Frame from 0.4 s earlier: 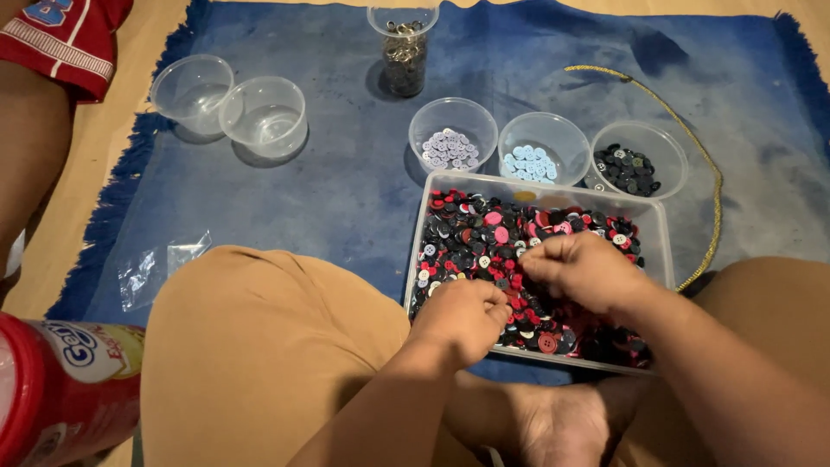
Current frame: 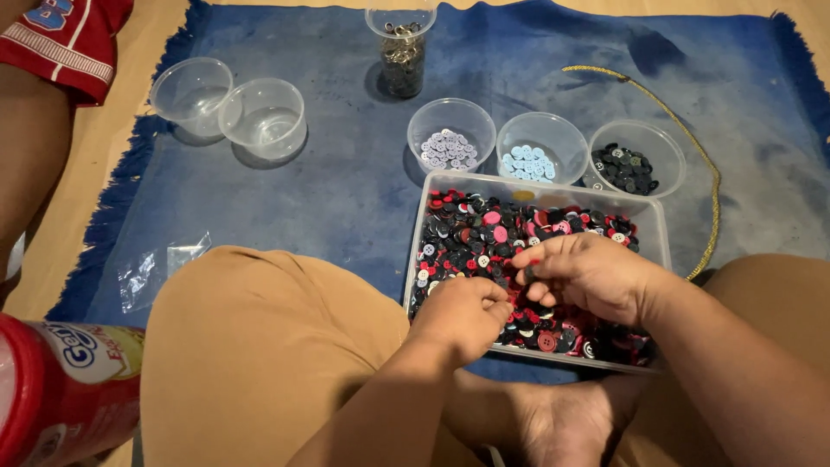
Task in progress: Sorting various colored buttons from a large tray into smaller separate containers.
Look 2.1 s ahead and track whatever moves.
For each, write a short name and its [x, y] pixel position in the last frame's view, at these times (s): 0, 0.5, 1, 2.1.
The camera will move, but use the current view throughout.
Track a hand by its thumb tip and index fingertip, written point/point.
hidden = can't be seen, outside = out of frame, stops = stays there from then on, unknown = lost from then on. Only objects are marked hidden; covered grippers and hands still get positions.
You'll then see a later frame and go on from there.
right hand: [535, 269]/[516, 264] [587, 220]/[576, 220] [613, 200]/[605, 199] [583, 262]/[582, 266]

